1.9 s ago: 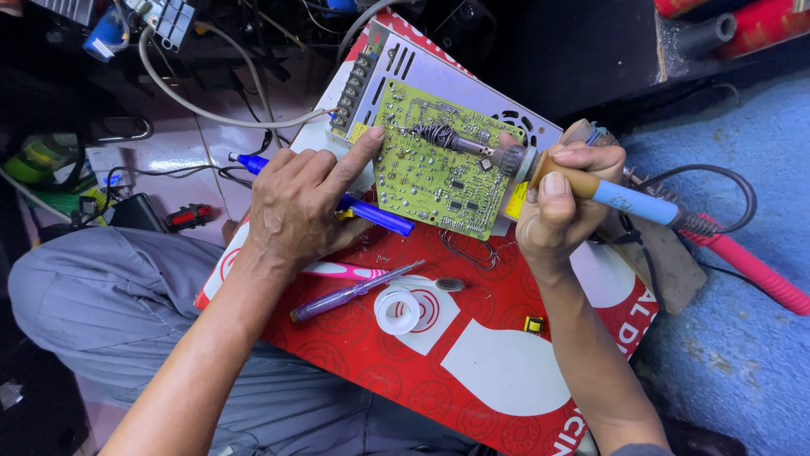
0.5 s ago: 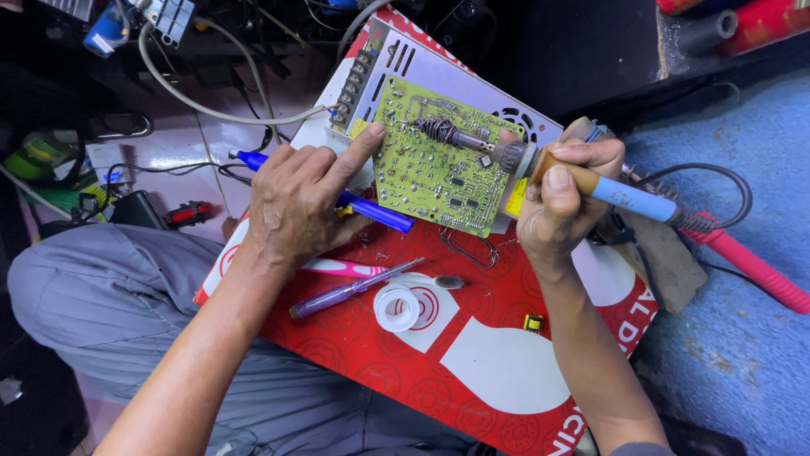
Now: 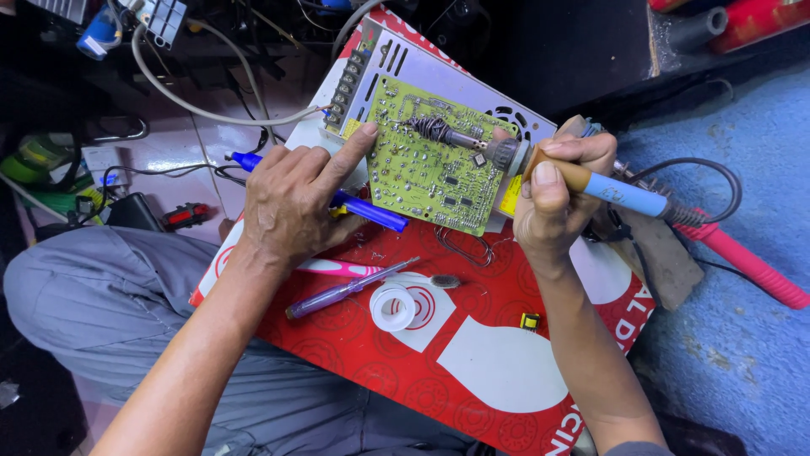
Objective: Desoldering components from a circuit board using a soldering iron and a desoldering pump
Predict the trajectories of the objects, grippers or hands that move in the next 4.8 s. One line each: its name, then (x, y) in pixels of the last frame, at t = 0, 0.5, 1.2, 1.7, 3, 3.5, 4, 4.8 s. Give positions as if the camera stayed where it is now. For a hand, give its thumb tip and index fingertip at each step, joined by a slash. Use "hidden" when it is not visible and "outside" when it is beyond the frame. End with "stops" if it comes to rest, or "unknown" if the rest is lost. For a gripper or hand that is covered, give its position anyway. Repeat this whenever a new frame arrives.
soldering iron with blue and orange handle: (552, 168) (547, 163) (545, 165) (545, 164) (530, 158) (533, 159) stops
blue and yellow desoldering pump: (334, 198) (335, 196) (335, 197) (335, 196) (297, 203) (311, 207) (343, 223) (322, 160)
left hand: (373, 199)/(376, 126) (374, 201)/(375, 127) (373, 197)/(376, 125) (371, 197)/(375, 125) (345, 176)/(320, 141) (333, 213)/(335, 175) (348, 228)/(366, 204) (355, 137)/(354, 132)
right hand: (544, 159)/(554, 152) (560, 151)/(555, 153) (563, 146)/(556, 150) (551, 149)/(548, 153) (557, 148)/(548, 145) (551, 149)/(537, 167) (552, 148)/(540, 167) (552, 155)/(543, 154)

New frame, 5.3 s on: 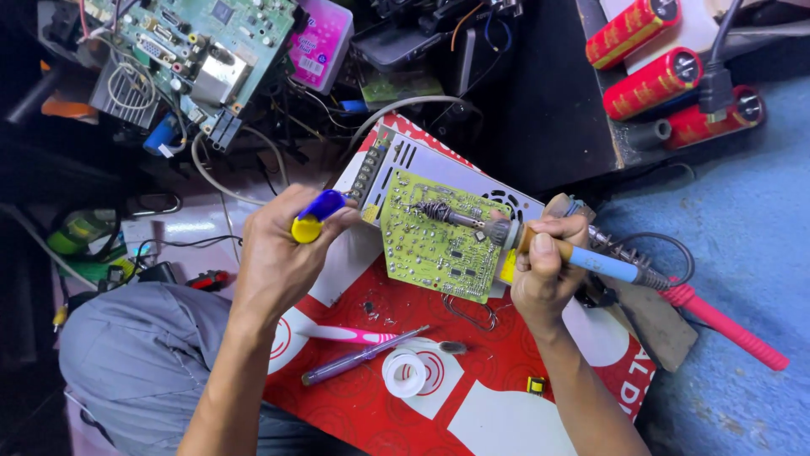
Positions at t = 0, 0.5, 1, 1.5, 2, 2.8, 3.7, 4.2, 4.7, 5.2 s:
blue and yellow desoldering pump: (313, 217) (347, 231) (354, 228) (356, 229) stops
left hand: (358, 209)/(354, 204) (368, 203)/(363, 207) (373, 199)/(369, 202) (373, 198)/(373, 203) (377, 201)/(377, 204) (380, 202)/(380, 206) (380, 199)/(379, 205) (381, 203)/(379, 208) (372, 200)/(379, 203) (369, 203)/(378, 203)

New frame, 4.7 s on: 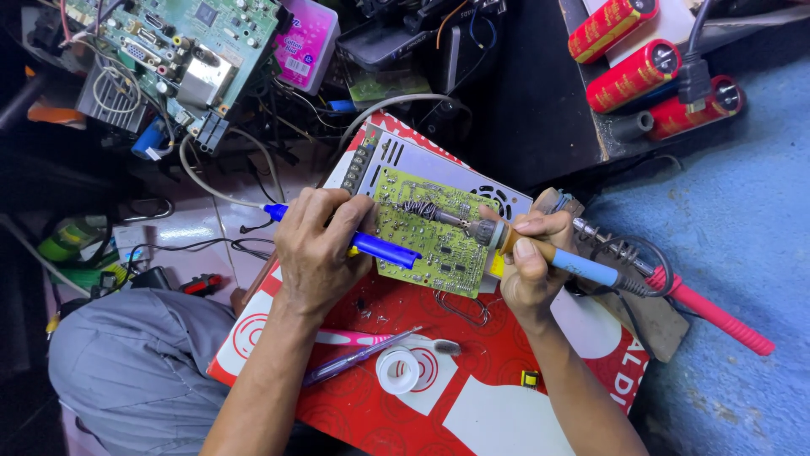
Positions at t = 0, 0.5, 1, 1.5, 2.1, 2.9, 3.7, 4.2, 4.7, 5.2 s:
blue and yellow desoldering pump: (353, 239) (352, 239) (352, 239) (341, 235) (340, 229) (310, 229) (291, 190) (275, 115) (211, 156) (270, 134)
left hand: (363, 204)/(370, 208) (359, 208)/(369, 207) (355, 215)/(368, 205) (362, 201)/(358, 197) (372, 202)/(354, 198) (332, 184)/(316, 187) (345, 193)/(327, 201) (294, 106)/(281, 77) (150, 155)/(241, 163) (313, 131)/(290, 140)

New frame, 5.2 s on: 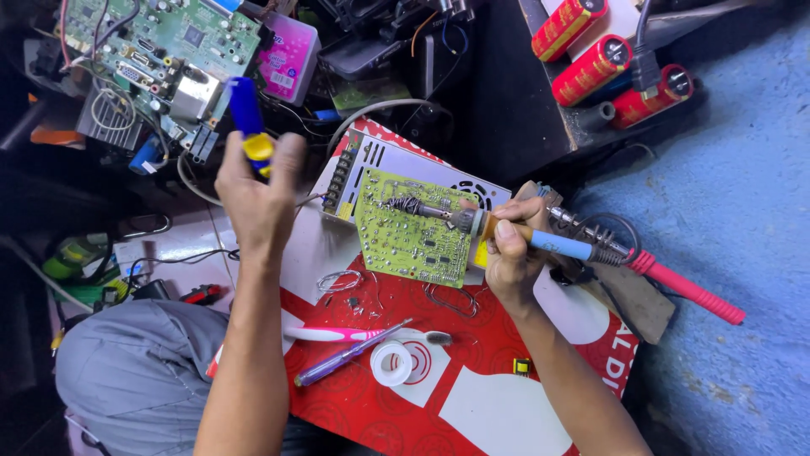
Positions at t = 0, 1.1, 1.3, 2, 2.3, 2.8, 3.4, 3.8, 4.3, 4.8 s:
blue and yellow desoldering pump: (256, 142) (318, 151) (318, 152) (317, 153) (257, 139) (216, 156) (260, 157) (269, 159) (270, 161) (278, 173)
left hand: (295, 137)/(275, 148) (364, 176)/(324, 160) (364, 175)/(324, 159) (361, 176)/(322, 161) (293, 146)/(267, 128) (243, 150)/(239, 133) (299, 155)/(296, 156) (311, 160)/(309, 157) (313, 162)/(310, 160) (328, 172)/(313, 166)

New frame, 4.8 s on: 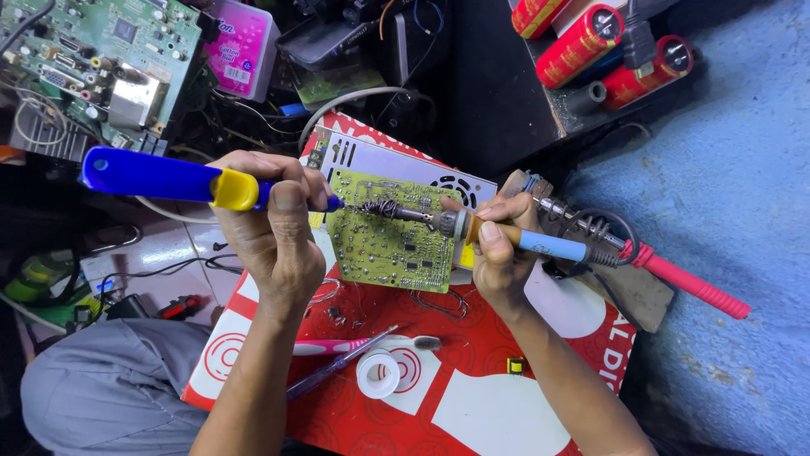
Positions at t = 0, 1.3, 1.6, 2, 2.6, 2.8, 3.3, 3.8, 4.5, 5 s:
blue and yellow desoldering pump: (228, 187) (161, 189) (153, 181) (136, 190) (164, 176) (267, 161) (284, 159) (152, 207) (214, 207) (218, 218)
left hand: (285, 183)/(270, 175) (111, 234)/(196, 180) (163, 173)/(206, 187) (172, 177)/(178, 180) (200, 159)/(186, 160) (323, 173)/(270, 159) (339, 184)/(288, 159) (204, 185)/(185, 184) (263, 193)/(246, 194) (284, 200)/(260, 201)

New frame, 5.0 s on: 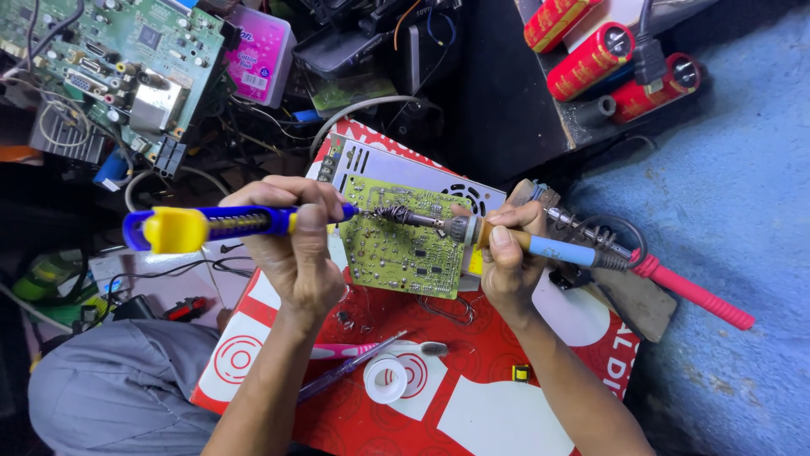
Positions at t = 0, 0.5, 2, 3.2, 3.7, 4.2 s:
soldering iron with blue and orange handle: (491, 234) (490, 221) (463, 215) (473, 185) (484, 177) (477, 180)
blue and yellow desoldering pump: (240, 222) (195, 175) (371, 311) stops
yellow-green circuit board: (402, 238) (402, 238) (408, 253) (420, 230) (430, 224) (435, 226)
purple screwdriver: (342, 371) (342, 371) (357, 348) (297, 128) (211, 161) (297, 220)
left hand: (307, 206)/(284, 206) (237, 164)/(191, 169) (342, 362)/(345, 346) (257, 94)/(319, 76) (263, 147)/(314, 138) (356, 207)/(353, 194)
right hand: (498, 230)/(497, 226) (489, 244)/(491, 202) (403, 310)/(445, 229) (408, 307)/(459, 206) (443, 318)/(483, 197) (442, 321)/(472, 188)

